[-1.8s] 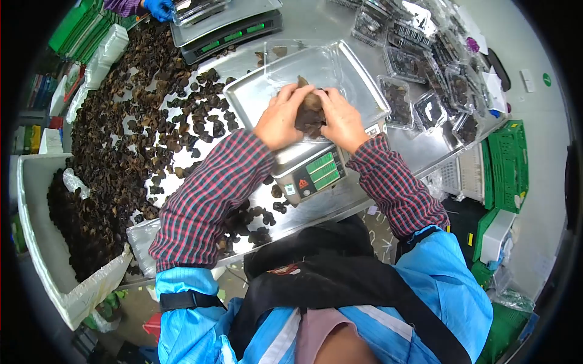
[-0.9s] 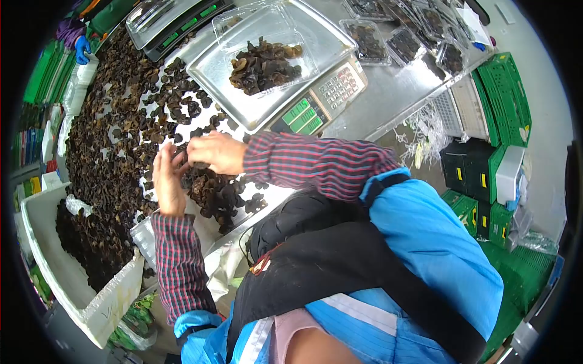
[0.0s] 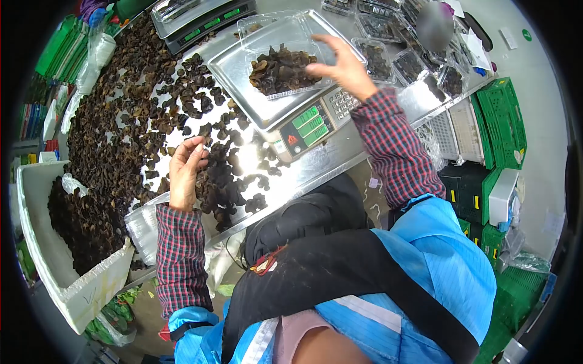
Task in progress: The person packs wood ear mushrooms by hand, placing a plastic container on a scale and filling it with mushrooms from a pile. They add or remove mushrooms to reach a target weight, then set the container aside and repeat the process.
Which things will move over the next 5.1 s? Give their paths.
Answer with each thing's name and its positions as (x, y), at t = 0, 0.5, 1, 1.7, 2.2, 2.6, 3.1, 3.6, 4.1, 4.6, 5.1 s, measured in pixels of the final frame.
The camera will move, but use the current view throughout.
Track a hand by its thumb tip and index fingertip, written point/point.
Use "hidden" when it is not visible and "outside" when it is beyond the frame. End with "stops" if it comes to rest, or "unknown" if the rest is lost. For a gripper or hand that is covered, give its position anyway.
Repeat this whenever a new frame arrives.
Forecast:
clear plastic clamshell container: (279, 57) (279, 57) (283, 57) (284, 56) (282, 50) (282, 50) (293, 44) (301, 62) outside hidden hidden
handful of wood ear mushrooms: (283, 71) (283, 71) (298, 65) (290, 67) (288, 61) (288, 61) (288, 61) (308, 51) (400, 7) hidden hidden
left hand: (199, 145)/(202, 140) (224, 127)/(220, 114) (293, 82)/(270, 48) (282, 74)/(261, 45) (226, 82)/(224, 75) (210, 127)/(208, 118) (266, 74)/(263, 72) (262, 94)/(256, 82) (306, 59)/(301, 58) (160, 223)/(154, 221) (147, 266)/(143, 264)
right hand: (309, 67)/(314, 37) (388, 74)/(390, 62) (320, 41)/(322, 31) (310, 56)/(311, 49) (276, 58)/(269, 41) (369, 49)/(367, 42) (324, 28)/(312, 18) (333, 77)/(328, 68) (428, 9)/(425, 7) (210, 128)/(194, 128) (181, 229)/(181, 227)

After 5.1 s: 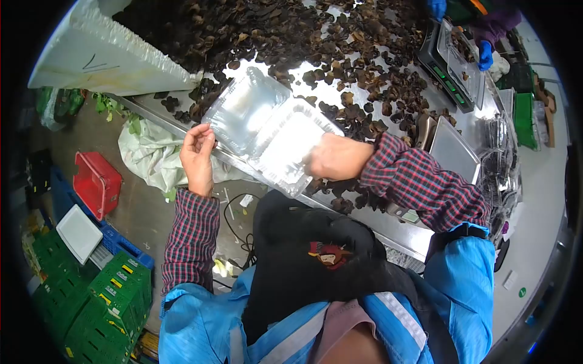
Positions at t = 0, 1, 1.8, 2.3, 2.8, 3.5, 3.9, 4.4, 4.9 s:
clear plastic clamshell container: (275, 133) (453, 166) (455, 161) stops
handful of wood ear mushrooms: hidden hidden hidden hidden (299, 47) (409, 80) (449, 174) stops
left hand: (211, 133)/(208, 125) (264, 60)/(263, 53) (182, 103)/(179, 101) (222, 68)/(222, 52) (288, 63)/(296, 37) (400, 88)/(423, 69) (440, 178)/(465, 168) (440, 170)/(456, 153) (420, 158)/(428, 146)
right hand: (320, 171)/(320, 170) (459, 196)/(461, 189) (344, 81)/(335, 69) (313, 44)/(317, 14) (298, 65)/(297, 30) (401, 93)/(422, 67) (444, 182)/(465, 166) (473, 208)/(483, 196) (469, 231)/(473, 225)

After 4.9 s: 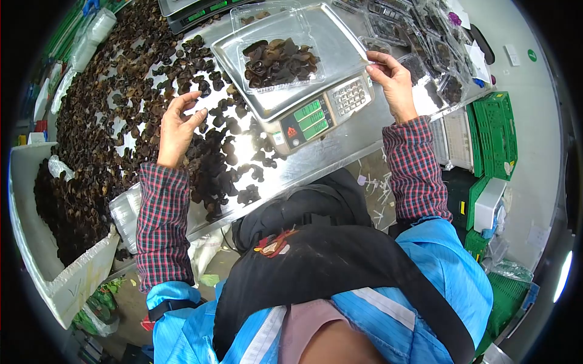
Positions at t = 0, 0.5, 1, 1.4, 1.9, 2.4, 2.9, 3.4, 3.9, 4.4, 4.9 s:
clear plastic clamshell container: (276, 49) (276, 49) (276, 49) (276, 49) (276, 49) (276, 49) (276, 49) (276, 49) (276, 42) (279, 50) (282, 67)
few wood ear mushroom pieces: hidden hidden hidden (210, 78) (236, 73) (304, 42) (242, 155) hidden hidden hidden hidden
left hand: (204, 111)/(200, 94) (190, 119)/(187, 108) (174, 169)/(169, 159) (168, 175)/(164, 163) (174, 163)/(170, 150) (218, 137)/(215, 121) (241, 158)/(243, 146) (227, 111)/(225, 100) (207, 89)/(204, 79) (222, 70)/(216, 62) (248, 95)/(239, 81)
right hand: (367, 68)/(367, 56) (342, 66)/(338, 53) (220, 119)/(213, 113) (207, 98)/(204, 86) (237, 83)/(234, 71) (303, 46)/(303, 37) (242, 169)/(237, 151) (321, 43)/(327, 27) (311, 18)/(306, 5) (325, 34)/(313, 18) (327, 77)/(315, 45)

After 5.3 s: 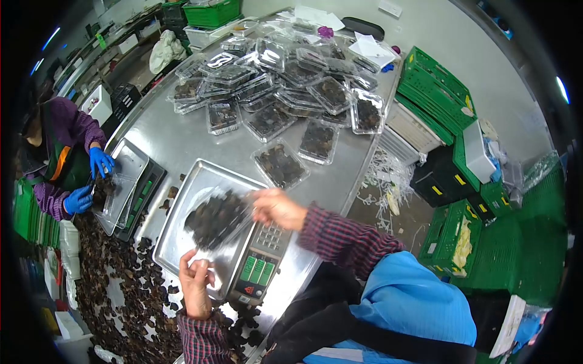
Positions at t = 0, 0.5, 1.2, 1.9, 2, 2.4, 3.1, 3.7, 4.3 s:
clear plastic clamshell container: (220, 218) (225, 101) hidden hidden hidden hidden hidden hidden hidden
clear plastic clamshell container: hidden hidden outside (134, 332) (162, 305) (148, 350) outside stops
handful of wood ear mushrooms: (217, 218) (225, 101) hidden hidden hidden hidden hidden hidden hidden
handful of wood ear mushrooms: hidden hidden hidden hidden hidden hidden hidden outside (135, 350)
left hand: (204, 261)/(196, 251) (190, 296)/(189, 291) outside outside outside outside outside outside (139, 363)/(116, 355)
right hand: (255, 203)/(248, 196) (244, 108)/(239, 103) outside (142, 292)/(132, 296) (192, 273)/(182, 270) (157, 314)/(149, 310) outside outside (145, 362)/(127, 359)

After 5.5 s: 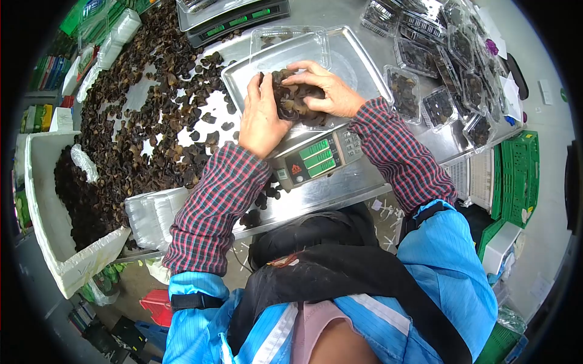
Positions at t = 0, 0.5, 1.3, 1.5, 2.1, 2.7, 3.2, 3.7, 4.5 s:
small clump of wood ear mushrooms: hidden hidden hidden hidden hidden (300, 130) (221, 208) (213, 197) hidden
left hand: (287, 119)/(267, 74) (257, 124)/(244, 95) (205, 198)/(201, 181) (225, 174)/(220, 160) (279, 140)/(272, 137) (285, 148)/(281, 145) (213, 192)/(228, 189) (200, 192)/(195, 179) (263, 112)/(259, 98)
right hand: (309, 101)/(286, 83) (301, 73)/(294, 67) (269, 204)/(259, 194) (320, 156)/(319, 144) (283, 124)/(275, 105) (297, 145)/(301, 130) (225, 227)/(212, 204) (278, 209)/(276, 201) (290, 34)/(292, 25)

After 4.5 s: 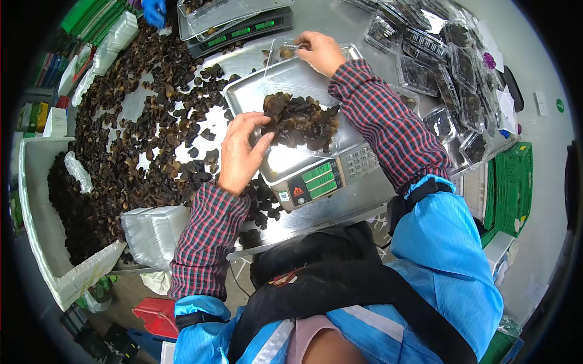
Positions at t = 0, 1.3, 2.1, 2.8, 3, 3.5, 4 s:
clear plastic clamshell container: (301, 98) (300, 123) (297, 122) (436, 85) (479, 56) hidden hidden
handful of wood ear mushrooms: (301, 121) (300, 121) (295, 120) (435, 84) (479, 58) hidden hidden
left hand: (269, 137)/(266, 122) (262, 146)/(257, 128) (220, 159)/(221, 148) (332, 136)/(328, 122) (298, 135)/(296, 124) (156, 245)/(145, 241) (154, 272)/(146, 267)
right hand: (297, 51)/(298, 42) (342, 151)/(341, 110) (392, 128)/(390, 113) (451, 92)/(440, 88) (489, 73)/(480, 70) (233, 168)/(214, 157) (176, 247)/(176, 246)

